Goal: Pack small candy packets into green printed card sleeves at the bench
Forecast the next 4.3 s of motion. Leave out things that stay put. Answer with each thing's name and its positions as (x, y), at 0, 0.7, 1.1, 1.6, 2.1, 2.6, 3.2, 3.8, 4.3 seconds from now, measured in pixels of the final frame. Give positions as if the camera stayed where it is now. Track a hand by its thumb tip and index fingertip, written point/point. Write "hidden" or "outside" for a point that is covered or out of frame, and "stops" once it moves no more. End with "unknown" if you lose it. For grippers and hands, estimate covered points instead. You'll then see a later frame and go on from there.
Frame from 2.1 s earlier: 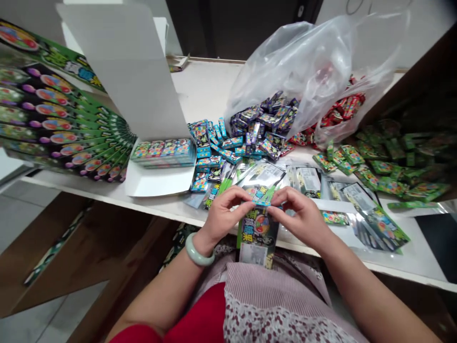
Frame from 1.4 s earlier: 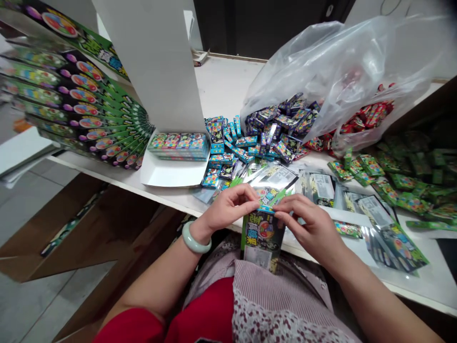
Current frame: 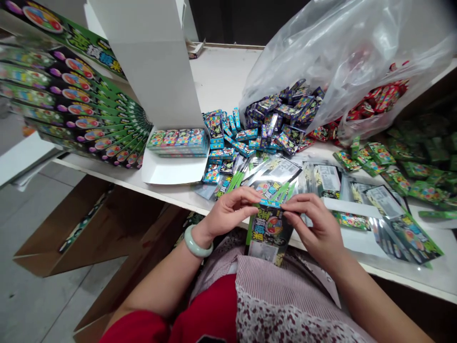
green printed card sleeve with candy packets: hidden (326, 216) (310, 224) (309, 217) (333, 216) (268, 220) (262, 217) (170, 121) (247, 122)
used white sticker backing sheet: (353, 231) (353, 231) (353, 231) (353, 231) (353, 231) (353, 231) (353, 231) (353, 231) (347, 217)
left hand: (259, 211)/(260, 205) (259, 197)/(259, 192) (265, 192)/(261, 189) (264, 190)/(260, 186) (276, 193)/(273, 192) (267, 194)/(268, 196) (274, 202)/(269, 190) (167, 131)/(172, 119) (266, 178)/(278, 171)
right hand: (289, 213)/(282, 209) (297, 215)/(294, 195) (339, 204)/(332, 197) (327, 185)/(325, 187) (344, 171)/(340, 177) (274, 191)/(278, 196) (273, 191)/(274, 192) (301, 192)/(295, 192) (368, 211)/(361, 200)

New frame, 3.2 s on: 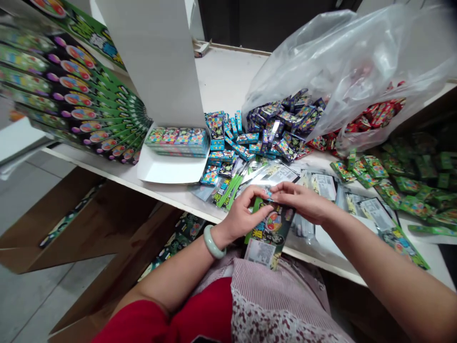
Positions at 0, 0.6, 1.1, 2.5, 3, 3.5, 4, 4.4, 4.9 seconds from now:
green printed card sleeve with candy packets: (268, 231) (174, 121) (189, 132) stops
used white sticker backing sheet: (331, 240) (331, 240) (340, 227) outside hidden hidden hidden hidden hidden
small green candy packet: (346, 229) (346, 229) (346, 229) hidden (417, 235) (417, 235) hidden hidden hidden
white sheet of oval stickers: outside outside outside outside outside outside (341, 219) (313, 229) (313, 232)
left hand: (272, 208)/(267, 196) (168, 129)/(174, 117) (265, 184)/(277, 177) unknown
right hand: (271, 198)/(272, 198) (299, 201)/(293, 200) (360, 222)/(354, 211) outside outside outside (357, 243)/(366, 228) (349, 214)/(351, 202) (349, 215)/(346, 208)

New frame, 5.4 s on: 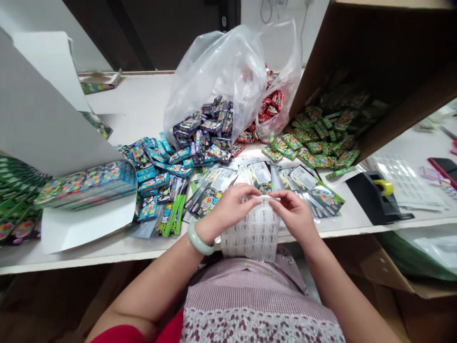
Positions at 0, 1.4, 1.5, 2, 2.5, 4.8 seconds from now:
left hand: (261, 199)/(264, 199) (253, 204)/(256, 201) (253, 204)/(256, 202) (256, 203)/(256, 208) (259, 204)/(260, 209) unknown
right hand: (269, 201)/(269, 198) (269, 203)/(266, 201) (270, 203)/(267, 201) (271, 206)/(268, 205) (268, 205)/(264, 206) (280, 208)/(285, 203)

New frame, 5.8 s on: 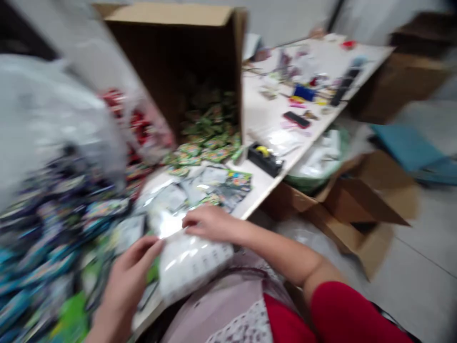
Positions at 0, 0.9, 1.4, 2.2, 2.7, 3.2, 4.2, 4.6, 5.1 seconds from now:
small green candy packet: (208, 201) hidden hidden hidden (201, 206) (196, 215) (138, 256) stops
white sheet of oval stickers: (193, 262) (180, 267) (183, 266) (182, 254) (175, 253) (207, 227) (188, 251) stops
empty green printed card sleeve: (89, 276) (89, 276) (89, 276) (89, 276) (89, 276) (89, 276) (89, 276) (89, 276) (114, 278)
left hand: (170, 236)/(166, 242) (156, 248)/(157, 255) (153, 251)/(163, 256) (148, 240)/(152, 242) (128, 246)/(131, 250) (172, 206)/(175, 210) (178, 243)/(182, 237) (155, 265)/(159, 253) (135, 285)/(108, 267)
right hand: (185, 232)/(184, 233) (169, 243)/(164, 243) (162, 248)/(160, 250) (184, 213)/(177, 206) (209, 209)/(197, 188) (204, 219)/(190, 200) (141, 256)/(144, 255) (122, 248)/(121, 238) (133, 252)/(123, 235)

